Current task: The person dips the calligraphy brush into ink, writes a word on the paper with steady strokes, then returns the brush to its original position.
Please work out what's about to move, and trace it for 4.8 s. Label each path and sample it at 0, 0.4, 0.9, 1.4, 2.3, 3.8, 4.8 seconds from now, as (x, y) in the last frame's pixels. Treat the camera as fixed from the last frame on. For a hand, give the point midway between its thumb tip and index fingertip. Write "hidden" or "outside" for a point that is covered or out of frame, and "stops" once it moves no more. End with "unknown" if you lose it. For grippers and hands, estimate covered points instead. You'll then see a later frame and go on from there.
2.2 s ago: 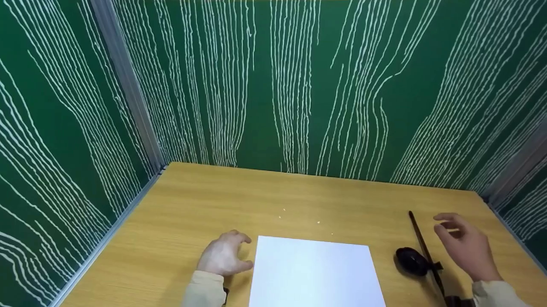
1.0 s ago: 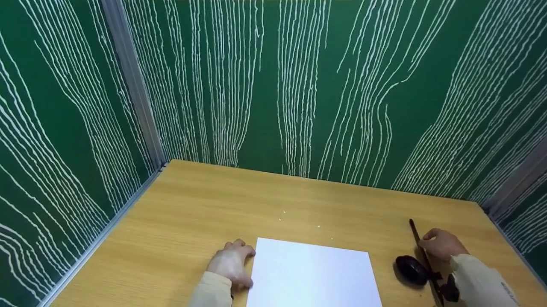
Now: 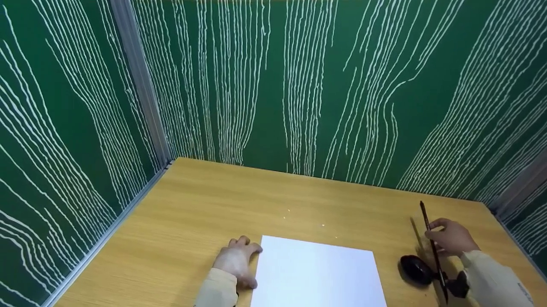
dark calligraphy brush: (433, 248) (437, 235) (452, 228) (456, 238) (476, 247) (411, 221) (309, 214)
right hand: (437, 231) (447, 213) (466, 219) (468, 231) (493, 239) (432, 212) (324, 208)

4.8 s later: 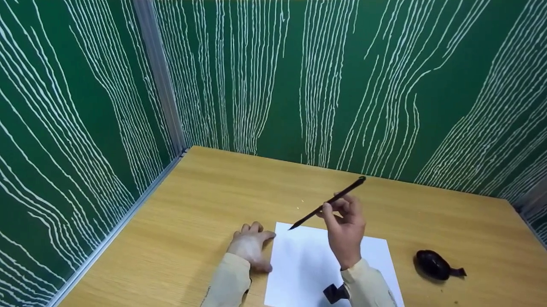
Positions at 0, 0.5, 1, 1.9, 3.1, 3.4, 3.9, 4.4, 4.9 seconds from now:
dark calligraphy brush: (328, 203) (318, 205) (312, 208) (310, 210) (306, 216) (305, 219) (316, 210) stops
right hand: (340, 200) (329, 201) (321, 204) (319, 206) (317, 210) (316, 212) (326, 205) stops

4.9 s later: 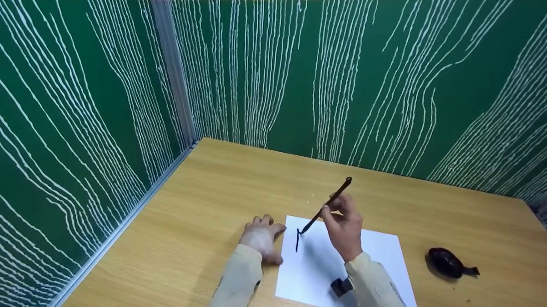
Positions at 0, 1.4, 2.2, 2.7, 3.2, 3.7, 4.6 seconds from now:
dark calligraphy brush: (327, 206) (329, 213) (333, 206) (338, 204) (345, 203) (342, 205) (341, 212)
right hand: (337, 201) (341, 205) (345, 200) (351, 198) (357, 199) (354, 200) (354, 205)

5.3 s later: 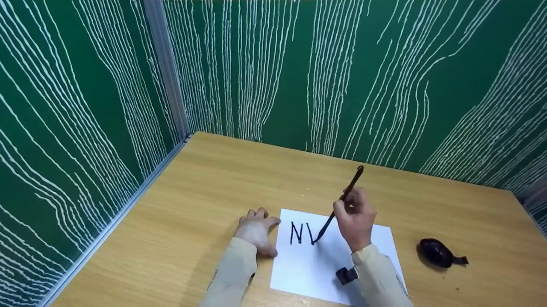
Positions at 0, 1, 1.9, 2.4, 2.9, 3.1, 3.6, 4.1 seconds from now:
dark calligraphy brush: (338, 205) (345, 197) (353, 196) (349, 198) (347, 203) (345, 206) (357, 200) (358, 199)
right hand: (353, 196) (358, 191) (366, 190) (362, 193) (360, 195) (358, 197) (370, 194) (371, 193)

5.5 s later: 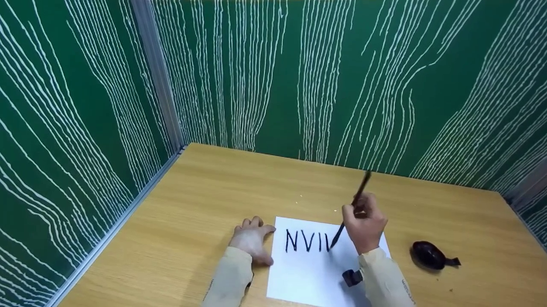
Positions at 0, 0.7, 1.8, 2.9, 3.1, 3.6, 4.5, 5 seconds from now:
dark calligraphy brush: (350, 210) (354, 204) (357, 205) (354, 210) (353, 211) (347, 211) (361, 204) (381, 206)
right hand: (364, 200) (368, 197) (370, 198) (367, 200) (365, 200) (358, 202) (374, 196) (395, 200)

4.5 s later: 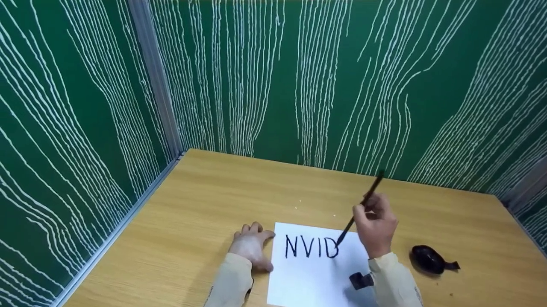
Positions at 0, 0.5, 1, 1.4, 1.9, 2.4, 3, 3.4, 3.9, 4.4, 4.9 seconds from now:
dark calligraphy brush: (360, 208) (380, 210) (376, 210) (374, 211) (374, 214) (374, 219) (390, 211) (388, 211) (385, 212) (383, 214) (382, 218)
right hand: (372, 200) (393, 204) (388, 205) (386, 206) (385, 208) (386, 209) (402, 205) (401, 205) (396, 207) stops

